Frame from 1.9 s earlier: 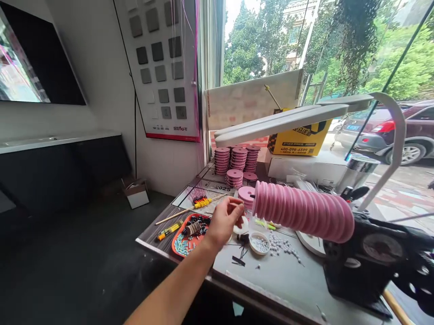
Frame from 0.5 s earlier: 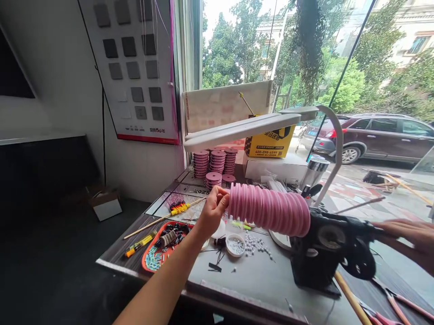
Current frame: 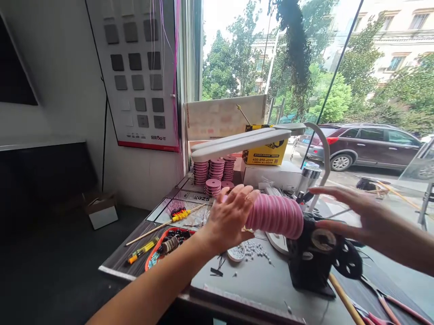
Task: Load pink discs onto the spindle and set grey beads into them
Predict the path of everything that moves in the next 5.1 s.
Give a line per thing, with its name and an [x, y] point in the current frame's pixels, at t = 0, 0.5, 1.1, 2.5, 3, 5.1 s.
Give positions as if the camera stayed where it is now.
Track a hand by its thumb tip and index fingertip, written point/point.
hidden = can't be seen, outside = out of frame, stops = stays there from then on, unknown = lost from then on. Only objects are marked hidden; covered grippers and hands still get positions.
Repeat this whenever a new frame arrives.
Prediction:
row of pink discs: [266, 212] [269, 216] [263, 212] [266, 215] [261, 215] [256, 214]
left hand: [256, 234]/[259, 195] [262, 233]/[275, 192] [283, 220]/[296, 201] [268, 208]/[263, 188] [231, 195]/[232, 216] unknown
right hand: [326, 219]/[316, 192] [282, 224]/[266, 204] [287, 222]/[277, 207] [282, 220]/[268, 195] [269, 231]/[269, 202] [246, 219]/[254, 198]

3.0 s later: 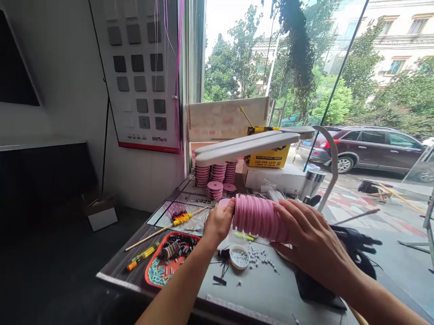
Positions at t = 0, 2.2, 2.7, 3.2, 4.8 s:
row of pink discs: [266, 219] [260, 217] [272, 224] [264, 219] [283, 223]
right hand: [275, 237]/[275, 206] [251, 224]/[259, 201] [254, 201]/[259, 206] [255, 220]/[263, 202] [286, 304]/[277, 313]

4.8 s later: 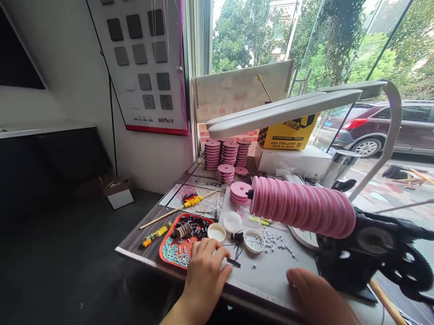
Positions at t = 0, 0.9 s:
small round dish of grey beads: [254, 241] [250, 266]
left hand: [225, 264]/[230, 259] [262, 295]/[250, 240]
right hand: [300, 285]/[290, 292] [265, 277]/[262, 288]

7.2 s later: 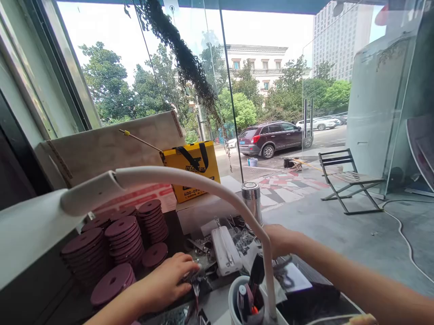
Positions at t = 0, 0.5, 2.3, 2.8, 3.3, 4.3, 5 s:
right hand: [274, 261]/[269, 257] [238, 238]/[240, 236] unknown

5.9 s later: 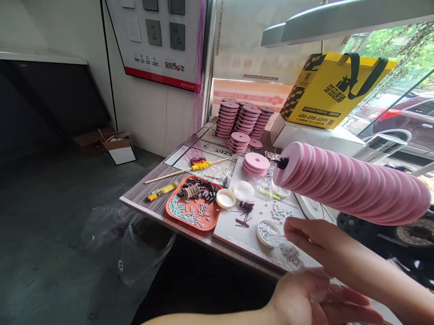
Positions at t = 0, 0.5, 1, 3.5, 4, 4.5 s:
small clear zip bag of beads: [288, 250] [292, 267] [293, 279] [291, 283] [289, 286] [284, 292]
left hand: [321, 277]/[364, 303] [323, 296]/[313, 275] [298, 263]/[315, 278] [296, 300]/[302, 310] [292, 295]/[275, 290] [298, 281]/[299, 253]
right hand: [282, 232]/[300, 246] [306, 251]/[306, 263] [322, 275]/[315, 252] [306, 295]/[294, 297] unknown

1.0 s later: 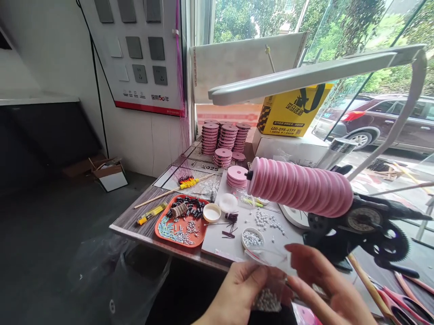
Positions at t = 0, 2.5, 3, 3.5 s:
small clear zip bag of beads: [267, 282] [264, 285] [264, 289] [258, 294]
left hand: [267, 265]/[288, 279] [267, 300]/[277, 310] [267, 297]/[254, 295] [262, 279]/[272, 257]
right hand: [289, 273]/[286, 254] [274, 294]/[267, 298] unknown

